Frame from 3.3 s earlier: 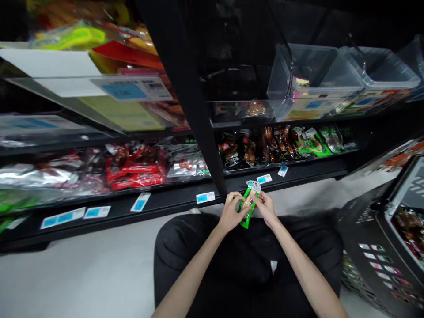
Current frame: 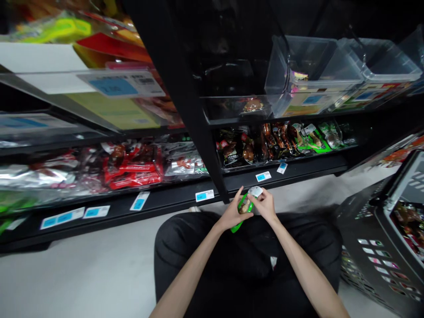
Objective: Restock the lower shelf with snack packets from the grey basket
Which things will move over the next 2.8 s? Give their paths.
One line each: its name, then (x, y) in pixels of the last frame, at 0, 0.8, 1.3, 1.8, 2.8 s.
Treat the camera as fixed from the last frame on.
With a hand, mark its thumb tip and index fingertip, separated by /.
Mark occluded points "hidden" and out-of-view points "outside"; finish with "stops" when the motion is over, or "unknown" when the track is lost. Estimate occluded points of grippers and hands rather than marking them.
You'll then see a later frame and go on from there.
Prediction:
green snack packet: (246, 208) (243, 209) (246, 207) (246, 201) (322, 134)
left hand: (252, 215)/(245, 188) (246, 198)/(250, 203) (248, 201)/(249, 206) (245, 200)/(242, 197) (253, 212)/(257, 207)
right hand: (248, 196)/(254, 196) (254, 191)/(257, 190) (254, 190)/(257, 191) (251, 213)/(249, 204) (326, 143)/(331, 142)

